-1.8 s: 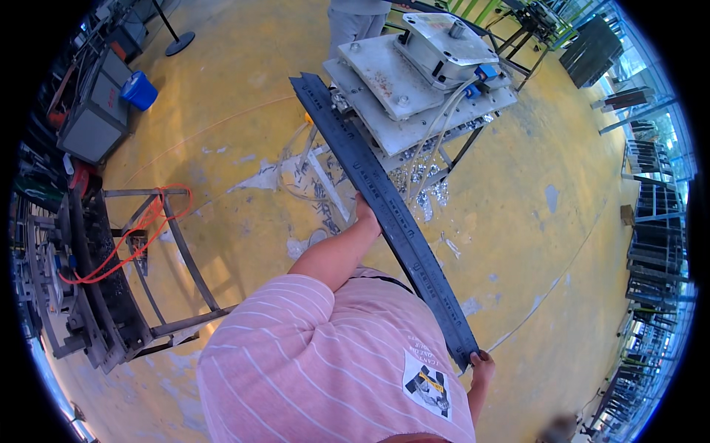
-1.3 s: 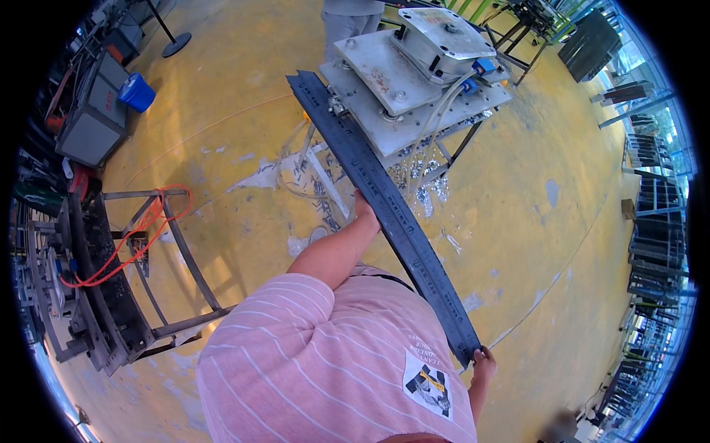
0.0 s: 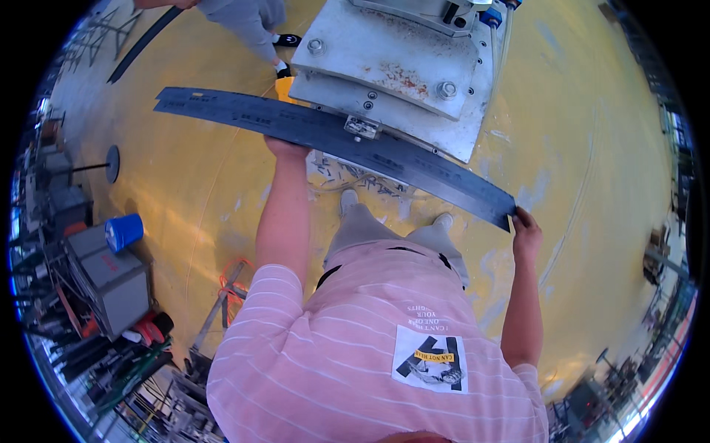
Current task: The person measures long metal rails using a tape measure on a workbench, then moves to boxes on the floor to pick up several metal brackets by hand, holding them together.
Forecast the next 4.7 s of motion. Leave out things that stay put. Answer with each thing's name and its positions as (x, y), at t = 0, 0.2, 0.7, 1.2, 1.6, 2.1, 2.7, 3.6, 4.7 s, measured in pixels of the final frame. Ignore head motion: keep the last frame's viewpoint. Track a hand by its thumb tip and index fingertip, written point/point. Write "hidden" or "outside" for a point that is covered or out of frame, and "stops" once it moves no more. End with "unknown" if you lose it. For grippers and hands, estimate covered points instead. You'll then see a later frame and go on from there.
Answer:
dark metal rail with red stripe: (331, 133) (307, 133) (291, 128) (292, 128) (290, 128) (291, 127) (288, 132) (271, 174) (280, 174)
left hand: (268, 120)/(286, 102) (237, 113)/(254, 99) (212, 105)/(233, 91) (218, 110)/(238, 96) (217, 107)/(235, 95) (219, 107)/(237, 95) (220, 113)/(237, 100) (239, 151)/(251, 141) (254, 156)/(270, 140)
right hand: (517, 217)/(520, 208) (484, 207)/(489, 199) (452, 191)/(456, 191) (460, 194)/(463, 193) (459, 193)/(462, 192) (459, 193)/(462, 191) (458, 193)/(460, 186) (327, 236)/(335, 201) (320, 237)/(326, 206)

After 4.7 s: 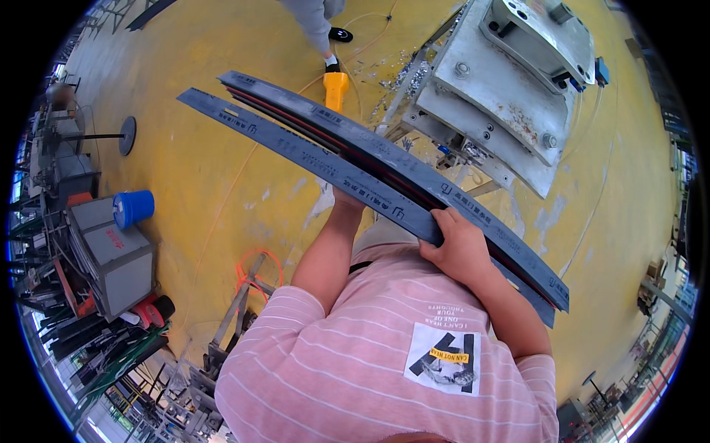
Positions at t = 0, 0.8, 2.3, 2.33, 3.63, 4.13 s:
dark metal rail with red stripe: (379, 174) (375, 175) (377, 129) stops
left hand: (340, 148)/(359, 134) (318, 161)/(342, 143) (294, 92)/(314, 84) stops
right hand: (425, 243)/(433, 214) (424, 240)/(443, 186) (515, 217)/(517, 210) (515, 215)/(518, 209) stops

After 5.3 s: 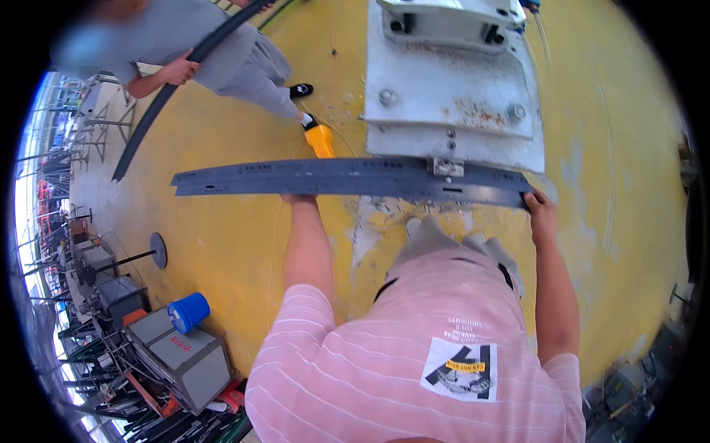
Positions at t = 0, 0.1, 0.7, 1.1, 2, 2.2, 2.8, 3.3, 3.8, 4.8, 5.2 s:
dark metal rail with red stripe: (353, 177) (351, 177) (356, 176) (359, 178) (434, 182) (476, 179) (528, 181) (526, 176) (524, 176) (516, 174) (525, 180)
left hand: (276, 176)/(287, 162) (276, 178)/(288, 165) (275, 174)/(289, 160) (281, 176)/(296, 160) (393, 186)/(398, 171) (436, 185)/(440, 170) (506, 190)/(512, 175) (500, 186)/(507, 173) (499, 186)/(507, 173) (491, 181)/(499, 167) (506, 183)/(516, 170)
right hand: (526, 194)/(525, 186) (525, 191)/(524, 184) (524, 192)/(524, 185) (530, 193)/(530, 188) (597, 205)/(596, 201) (613, 208)/(613, 204) (639, 213)/(638, 208) (638, 211)/(637, 206) (636, 210)/(635, 206) (633, 207)/(631, 204) (622, 210)/(626, 194)

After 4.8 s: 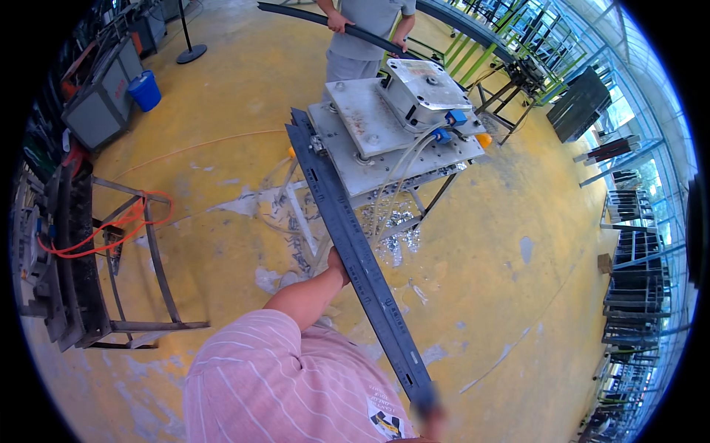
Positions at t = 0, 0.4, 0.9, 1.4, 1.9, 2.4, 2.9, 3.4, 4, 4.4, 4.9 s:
dark metal rail with red stripe: (357, 257) (355, 250) (329, 254) (310, 255) (332, 281) (389, 411) outside outside outside outside outside
left hand: (338, 244)/(353, 243) (343, 242)/(358, 242) (324, 250)/(337, 253) (312, 247)/(323, 250) (341, 338)/(350, 343) (384, 435)/(388, 442) outside/(414, 442) outside outside outside outside
right hand: (429, 405)/(430, 403) (412, 379)/(430, 376) (400, 385)/(413, 386) (409, 399)/(408, 405) (346, 373)/(342, 368) outside outside outside outside outside outside

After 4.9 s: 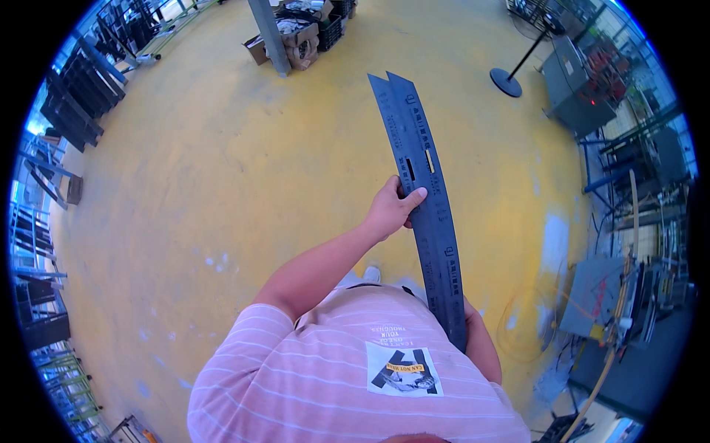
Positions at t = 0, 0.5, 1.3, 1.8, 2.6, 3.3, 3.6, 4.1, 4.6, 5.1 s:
dark metal rail with red stripe: (433, 221) (446, 91) (433, 8) outside outside outside outside outside outside outside
left hand: (424, 187)/(412, 191) (439, 58)/(428, 63) outside outside outside outside outside outside outside outside
right hand: (438, 287)/(427, 291) (466, 137)/(449, 147) (450, 10)/(448, 21) (489, 24)/(485, 33) outside outside outside outside outside outside

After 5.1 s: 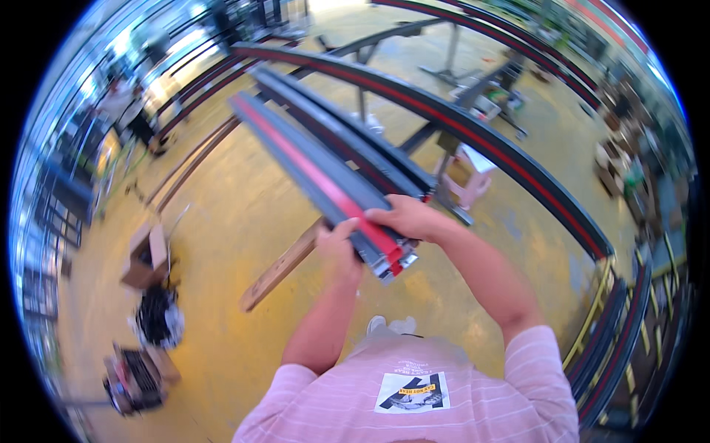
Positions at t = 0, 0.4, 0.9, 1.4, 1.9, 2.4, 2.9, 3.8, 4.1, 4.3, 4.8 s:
dark metal rail with red stripe: (316, 177) (441, 195) (606, 262) (631, 192) (626, 178) (616, 130) (603, 106) (582, 64) (557, 63) (540, 49) (522, 33)
left hand: (354, 216)/(349, 206) (359, 176)/(380, 159) (562, 161)/(558, 150) (632, 172)/(631, 171) (635, 185)/(631, 179) (623, 128)/(621, 123) (609, 107)/(603, 105) (587, 66)/(587, 68) (571, 67)/(569, 69) (562, 69)/(560, 70) (572, 92)/(569, 91)
right hand: (375, 215)/(393, 217) (518, 261)/(526, 237) (617, 325)/(621, 310) (638, 290)/(635, 295) (639, 273)/(635, 280) (643, 200)/(641, 208) (629, 169)/(630, 177) (604, 79)/(607, 87) (584, 82)/(586, 89) (561, 68)/(561, 74) (538, 48)/(537, 49)

